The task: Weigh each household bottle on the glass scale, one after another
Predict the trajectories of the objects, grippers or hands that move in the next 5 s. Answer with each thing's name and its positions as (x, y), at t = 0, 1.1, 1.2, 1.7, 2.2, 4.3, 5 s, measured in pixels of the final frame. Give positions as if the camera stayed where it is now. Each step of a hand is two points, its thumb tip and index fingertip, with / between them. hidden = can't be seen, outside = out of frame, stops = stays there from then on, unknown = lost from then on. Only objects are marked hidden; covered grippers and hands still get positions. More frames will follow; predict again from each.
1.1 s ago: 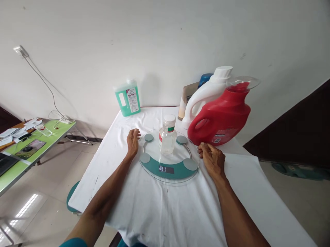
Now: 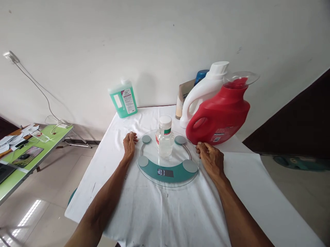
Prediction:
small clear bottle with white cap: (165, 138) (165, 138) (165, 138) (165, 138) (165, 138) (143, 97) (142, 99)
left hand: (131, 130)/(137, 136) (133, 131)/(137, 136) (133, 131)/(137, 136) (132, 131)/(137, 136) (137, 131)/(136, 130) (150, 102)/(141, 99) (189, 98)/(182, 98)

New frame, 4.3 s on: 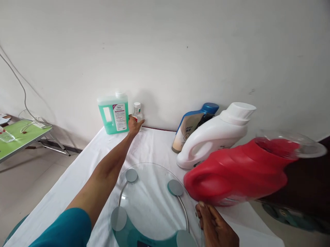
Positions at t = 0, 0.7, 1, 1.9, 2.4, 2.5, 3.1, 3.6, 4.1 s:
beige squeeze tube: (186, 130) (186, 130) (184, 130) (149, 162) (152, 175) (153, 177) (156, 175) stops
left hand: (144, 121)/(135, 116) (191, 134)/(182, 130) (189, 143)/(182, 138) (161, 185)/(155, 168) (158, 210)/(154, 189) (152, 213)/(148, 184) (105, 172)/(115, 173) (107, 173)/(116, 174) (108, 173)/(116, 174)

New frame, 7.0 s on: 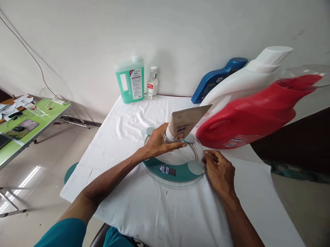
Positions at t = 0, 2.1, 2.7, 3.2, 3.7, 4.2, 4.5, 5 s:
beige squeeze tube: (181, 126) (140, 87) stops
white detergent jug: (240, 84) (240, 84) (240, 84) (238, 85) (204, 69) (178, 123) (178, 128) (176, 126)
left hand: (187, 145)/(176, 135) (147, 94)/(142, 93) (227, 90)/(211, 86) (247, 87)/(226, 93) (212, 68)/(192, 74) (181, 122)/(169, 119) (182, 128)/(172, 124) (171, 126)/(162, 130)

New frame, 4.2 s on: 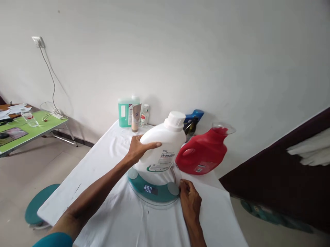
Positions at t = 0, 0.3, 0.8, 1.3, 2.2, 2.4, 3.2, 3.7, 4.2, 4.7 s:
left hand: (161, 144)/(155, 142) (162, 148)/(156, 145) (155, 146)/(149, 149) (125, 138)/(126, 149) (130, 141)/(127, 150) stops

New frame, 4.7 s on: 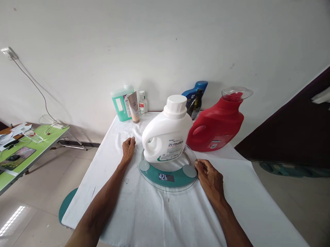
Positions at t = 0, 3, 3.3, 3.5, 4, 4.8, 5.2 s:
white detergent jug: (167, 134) (118, 113) stops
red detergent jug with funnel: (216, 126) (216, 126) (216, 126) (216, 126) (219, 126) (175, 124) (163, 138)
left hand: (134, 136)/(133, 146) (110, 109)/(109, 116) (133, 108)/(122, 105) (203, 122)/(190, 117) (225, 123)/(208, 128) (175, 120)/(153, 133) (162, 134)/(147, 144)

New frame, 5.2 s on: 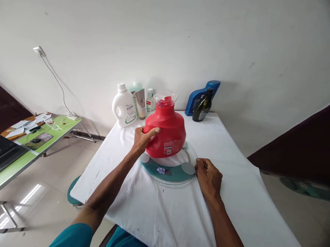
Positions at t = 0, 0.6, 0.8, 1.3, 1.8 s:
left hand: (162, 126)/(148, 136) (161, 127)/(151, 134) (141, 123)/(143, 130) (135, 129)/(141, 135) (136, 130)/(142, 136)
right hand: (198, 159)/(196, 163) (198, 158)/(196, 163) (198, 158)/(196, 162) (196, 149)/(195, 157) (197, 148)/(194, 155)

